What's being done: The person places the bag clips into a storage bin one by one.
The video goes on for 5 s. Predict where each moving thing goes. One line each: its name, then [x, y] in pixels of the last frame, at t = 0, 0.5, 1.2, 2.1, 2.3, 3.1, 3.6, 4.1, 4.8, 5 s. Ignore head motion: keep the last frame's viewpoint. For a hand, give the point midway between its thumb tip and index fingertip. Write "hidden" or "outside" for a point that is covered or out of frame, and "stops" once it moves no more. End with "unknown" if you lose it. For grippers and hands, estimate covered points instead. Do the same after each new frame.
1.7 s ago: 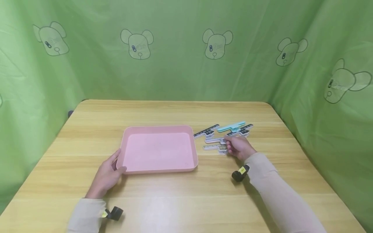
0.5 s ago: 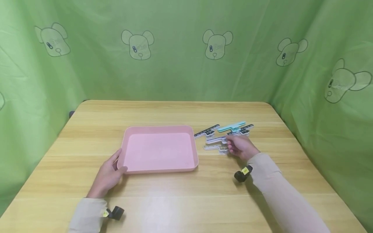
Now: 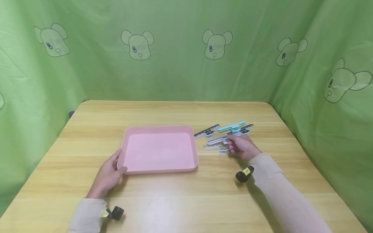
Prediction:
blue bag clip: [224, 138] [225, 138] [225, 137] [223, 136] [223, 135] [220, 138] [219, 137] [217, 137] stops
right hand: [234, 138] [235, 137] [236, 137] [234, 136] [234, 137] [232, 138] [230, 137] [228, 137] stops

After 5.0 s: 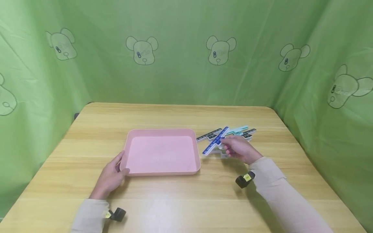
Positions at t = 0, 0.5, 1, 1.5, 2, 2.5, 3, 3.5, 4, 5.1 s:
blue bag clip: [216, 140] [214, 141] [214, 140] [211, 139] [209, 139] [208, 138] [206, 138] [204, 139] [204, 138] [200, 139]
right hand: [229, 141] [227, 142] [226, 141] [224, 140] [222, 140] [221, 139] [219, 139] [218, 138] [217, 139] [213, 139]

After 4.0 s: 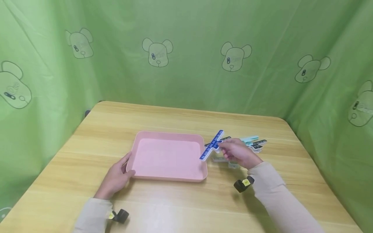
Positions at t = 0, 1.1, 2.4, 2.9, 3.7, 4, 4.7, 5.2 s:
blue bag clip: [213, 145] [209, 145] [204, 147] [202, 149] [200, 151] [198, 151] [195, 154] [194, 155]
right hand: [226, 146] [223, 146] [219, 148] [217, 149] [214, 151] [213, 151] [210, 153] [209, 154]

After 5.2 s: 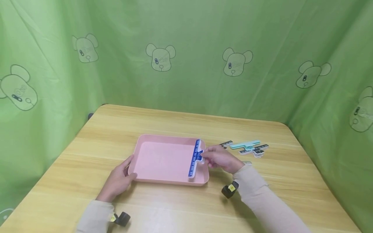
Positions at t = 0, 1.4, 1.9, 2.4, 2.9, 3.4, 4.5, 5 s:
right hand: [210, 157] [208, 159] [207, 160] [207, 160] [207, 159] [208, 158] [219, 153] [225, 151]

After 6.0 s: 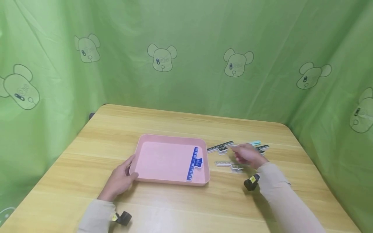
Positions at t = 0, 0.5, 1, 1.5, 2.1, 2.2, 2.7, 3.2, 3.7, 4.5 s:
right hand: [239, 150] [247, 148] [255, 148] [260, 150] [265, 152] [266, 153] stops

